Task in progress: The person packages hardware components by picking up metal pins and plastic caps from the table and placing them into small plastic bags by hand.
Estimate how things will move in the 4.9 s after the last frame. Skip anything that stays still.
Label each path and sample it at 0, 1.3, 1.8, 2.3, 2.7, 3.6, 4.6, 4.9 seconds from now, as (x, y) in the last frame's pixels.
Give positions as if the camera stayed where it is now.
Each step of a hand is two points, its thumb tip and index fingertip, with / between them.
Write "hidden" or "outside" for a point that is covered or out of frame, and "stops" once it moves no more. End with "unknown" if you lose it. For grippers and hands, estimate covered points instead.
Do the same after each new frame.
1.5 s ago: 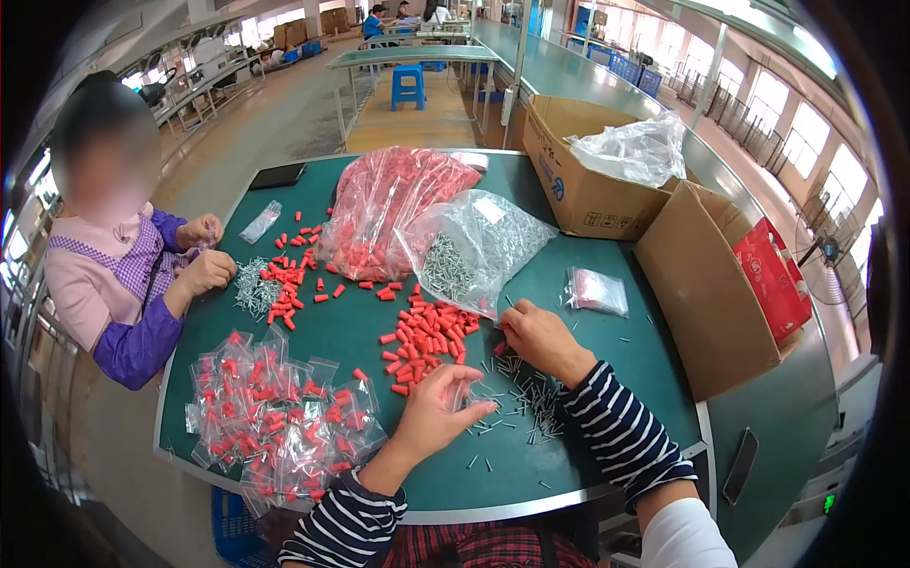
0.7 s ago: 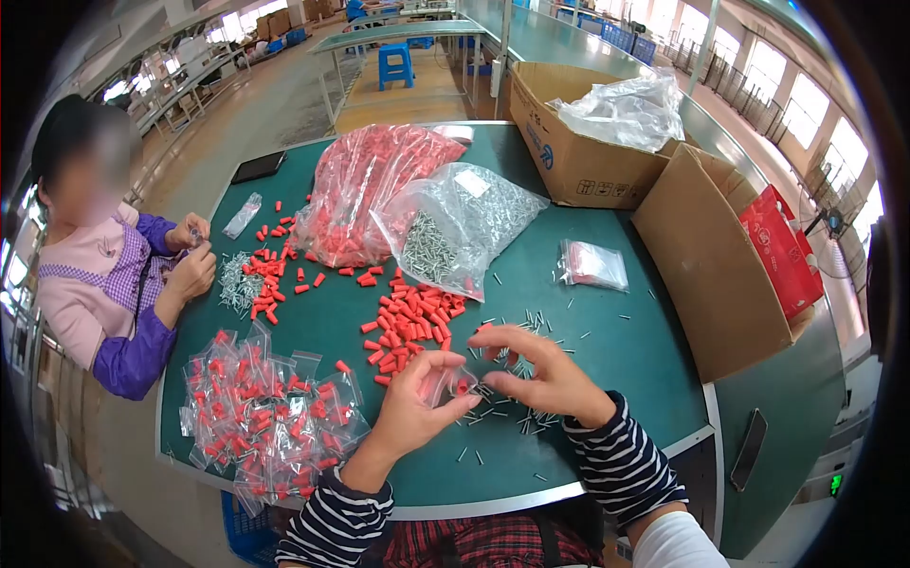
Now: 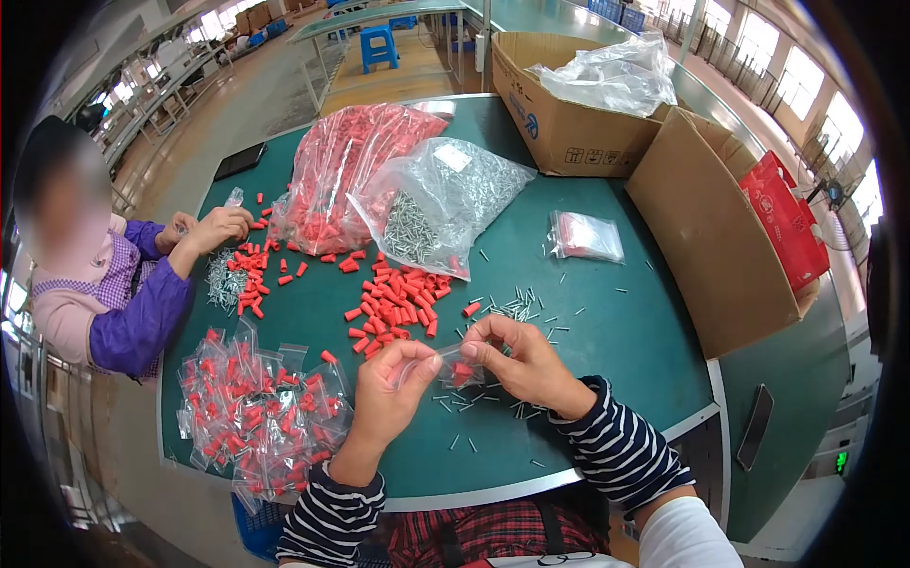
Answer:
small clear zip bag: (458, 368) (475, 303) hidden hidden hidden hidden hidden hidden
small clear zip bag: hidden hidden hidden (458, 370) (465, 382) (454, 371) (457, 351) (451, 374)
red plastic caps: (462, 373) (476, 320) hidden hidden hidden hidden hidden hidden
left hand: (439, 362)/(435, 358) (429, 342)/(443, 342) (438, 362)/(457, 325) (446, 356)/(453, 338) (450, 365)/(448, 356) (444, 372)/(446, 372) (450, 375)/(444, 352) (461, 406)/(456, 346)
right hand: (466, 349)/(466, 350) (484, 296)/(478, 282) (444, 379)/(454, 360) (468, 347)/(470, 347) (467, 356)/(465, 347) (463, 376)/(468, 367) (484, 374)/(463, 360) (486, 383)/(465, 376)

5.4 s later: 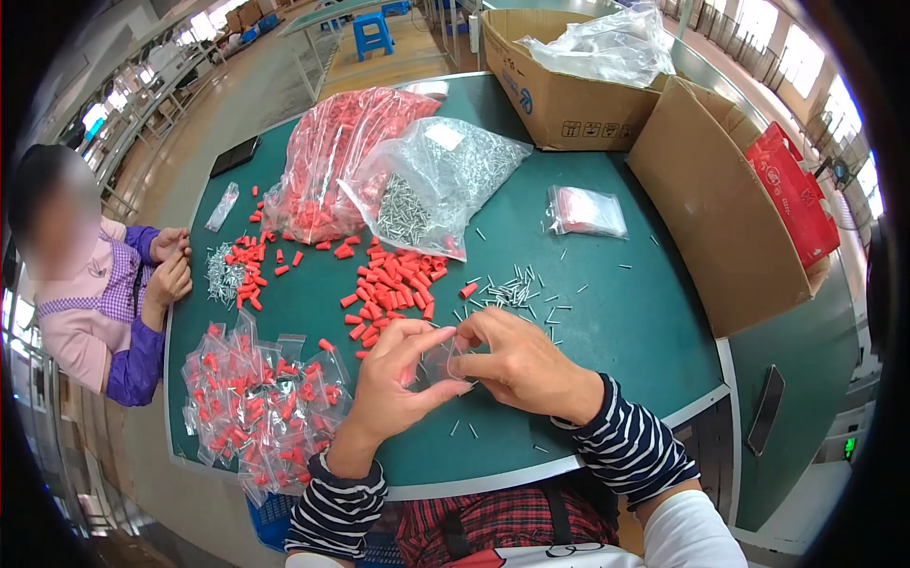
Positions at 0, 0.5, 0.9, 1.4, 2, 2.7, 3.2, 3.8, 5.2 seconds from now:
small clear zip bag: (441, 362) (404, 342) (406, 339) (430, 349) (441, 354) (369, 324) (395, 334) (421, 352) (420, 353)
bunch of empty clear zip bags: hidden (372, 354) (374, 354) hidden hidden (346, 344) hidden hidden (386, 366)
pinch of metal pins: hidden hidden hidden (469, 320) (450, 347) hidden hidden hidden hidden
red plastic caps: hidden hidden hidden hidden hidden (421, 296) (427, 291) (411, 350) (421, 356)
left hand: (460, 390)/(448, 333) (433, 361)/(410, 315) (430, 358)/(408, 313) (449, 369)/(432, 320) (466, 375)/(449, 324) (391, 331)/(366, 296) (419, 346)/(397, 303) (448, 375)/(433, 319) (437, 380)/(424, 325)
right hand: (476, 375)/(455, 370) (475, 363)/(467, 349) (473, 367)/(475, 355) (471, 326)/(471, 327) (457, 357)/(454, 347) (432, 302)/(434, 289) (429, 305)/(413, 290) (463, 343)/(437, 304) (455, 351)/(439, 304)

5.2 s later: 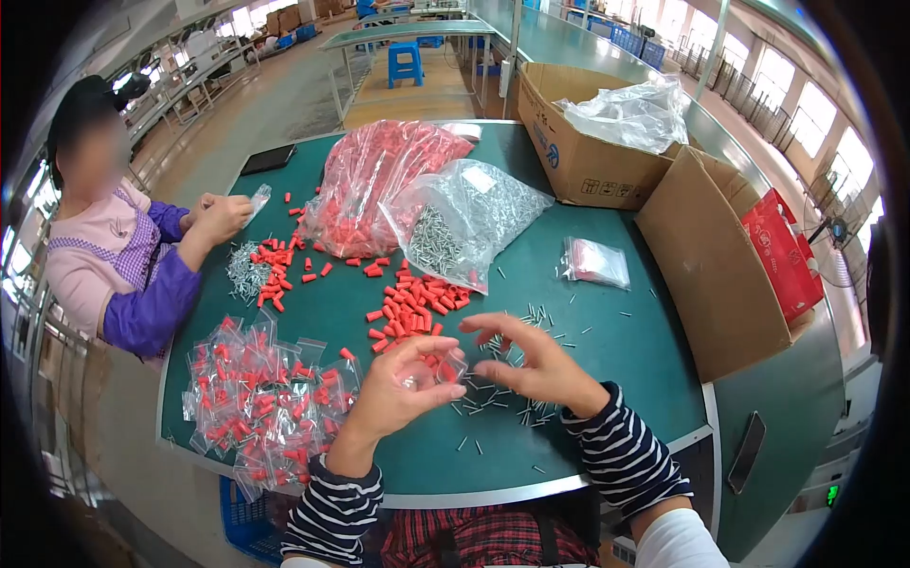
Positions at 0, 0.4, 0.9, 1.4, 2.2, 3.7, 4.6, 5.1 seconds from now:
small clear zip bag: (446, 368) (460, 357) (475, 374) (458, 362) (463, 381) hidden hidden hidden
small clear zip bag: hidden hidden hidden hidden hidden hidden (455, 366) (471, 382)
red plastic caps: (446, 371) (469, 360) (466, 366) (464, 371) (466, 390) hidden hidden hidden
left hand: (459, 393)/(452, 343) (448, 365)/(440, 340) (471, 387)/(465, 353) (439, 353)/(434, 343) (456, 366)/(458, 345) (453, 352)/(473, 338) (459, 367)/(448, 366) (463, 377)/(463, 371)
right hand: (479, 368)/(470, 326) (461, 377)/(457, 357) (474, 350)/(468, 344) (481, 350)/(474, 349) (471, 369)/(469, 369) (456, 370)/(458, 362) (486, 350)/(483, 344) (480, 375)/(484, 367)

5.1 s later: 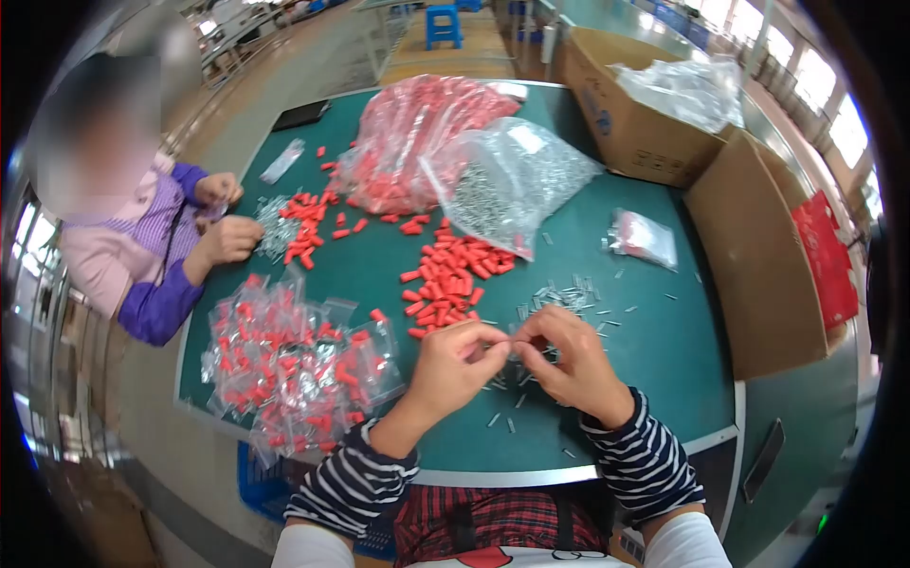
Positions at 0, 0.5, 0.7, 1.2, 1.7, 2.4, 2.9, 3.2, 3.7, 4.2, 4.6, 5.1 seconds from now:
small clear zip bag: (510, 355) (499, 343) (496, 350) (506, 359) hidden hidden hidden hidden hidden (437, 302) (451, 318) (458, 319)
small zip bag filled with red caps and pins: hidden hidden hidden hidden (352, 362) (304, 350) (328, 353) (373, 343) (371, 353) hidden hidden hidden
bunch of empty clear zip bags: hidden hidden hidden hidden hidden hidden hidden hidden hidden (413, 312) (425, 327) (428, 328)
left hand: (502, 349)/(502, 343) (488, 329)/(482, 330) (491, 339)/(480, 339) (521, 381)/(519, 332) (504, 332)/(483, 302) (505, 332)/(484, 288) (500, 330)/(498, 306) (499, 330)/(500, 310) (492, 327)/(493, 309) (460, 302)/(444, 279) (472, 320)/(458, 292) (481, 328)/(466, 292)
right hand: (521, 349)/(526, 341) (522, 347)/(505, 334) (522, 355)/(503, 340) (537, 373)/(513, 365) (359, 364)/(360, 330) (317, 342)/(319, 344) (340, 346)/(342, 337) (378, 344)/(366, 320) (383, 372)/(355, 340) (555, 331)/(551, 325) (535, 333)/(540, 327) (516, 344)/(522, 337)

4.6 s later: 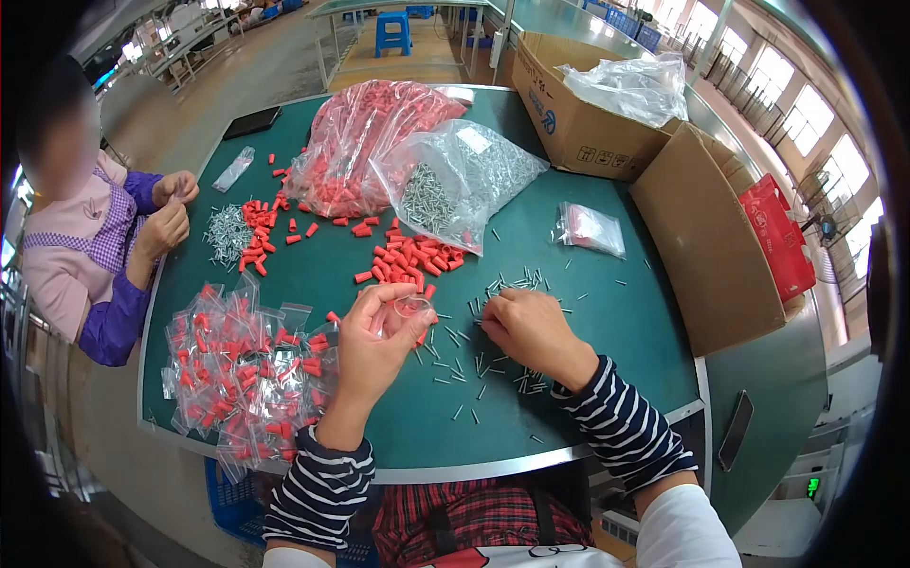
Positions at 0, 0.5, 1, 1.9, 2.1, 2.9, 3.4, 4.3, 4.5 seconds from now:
small clear zip bag: (408, 314) (415, 313) (432, 325) (378, 296) (383, 297) (409, 314) (410, 320) (453, 325) (455, 323)
bunch of empty clear zip bags: (382, 324) (386, 325) (404, 331) (350, 309) (356, 307) (383, 321) (388, 324) (397, 330) (399, 331)
red plastic caps: hidden hidden hidden hidden hidden (446, 280) (409, 306) (453, 333) (456, 331)
left hand: (428, 314)/(413, 288) (438, 321)/(420, 287) (446, 343)/(435, 304) (400, 304)/(378, 277) (405, 309)/(384, 278) (433, 328)/(415, 290) (443, 335)/(423, 294) (437, 321)/(435, 312) (439, 322)/(435, 317)
right hand: (491, 325)/(495, 319) (473, 336)/(478, 329) (464, 334)/(469, 322) (428, 298)/(411, 283) (444, 296)/(433, 280) (453, 286)/(446, 278) (435, 321)/(413, 296) (465, 318)/(461, 312) (466, 314)/(465, 314)

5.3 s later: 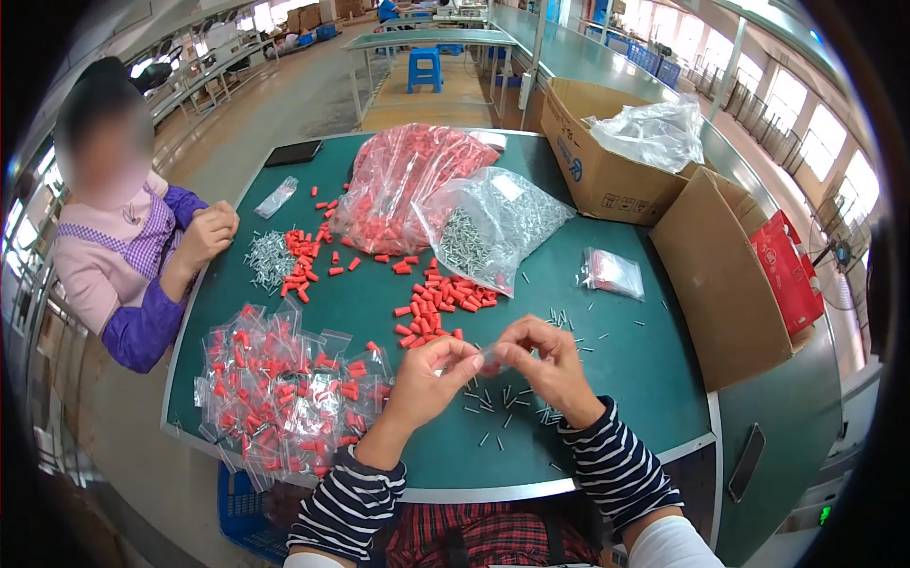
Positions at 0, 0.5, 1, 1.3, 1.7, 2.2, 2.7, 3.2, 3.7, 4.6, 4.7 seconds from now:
small clear zip bag: (491, 362) (435, 350) hidden hidden hidden hidden hidden hidden hidden hidden hidden
bunch of empty clear zip bags: hidden hidden hidden (469, 382) (462, 380) (442, 381) (434, 368) (447, 375) (439, 370) (444, 369) (451, 378)
left hand: (477, 361)/(478, 356) (454, 336)/(465, 333) (480, 350)/(492, 332) (477, 345)/(487, 337) (481, 341)/(480, 337) (458, 336)/(465, 330) (481, 364)/(477, 355) (485, 372)/(479, 364) (468, 363)/(468, 360) (480, 374)/(478, 344) (490, 399)/(490, 348)
right hand: (499, 351)/(500, 353) (436, 330)/(430, 309) (478, 362)/(480, 355) (490, 349)/(493, 343) (490, 357)/(489, 351) (500, 341)/(497, 337) (500, 346)/(495, 338) (497, 363)/(498, 359) (491, 375)/(497, 369) (501, 380)/(491, 368) (507, 384)/(497, 374)

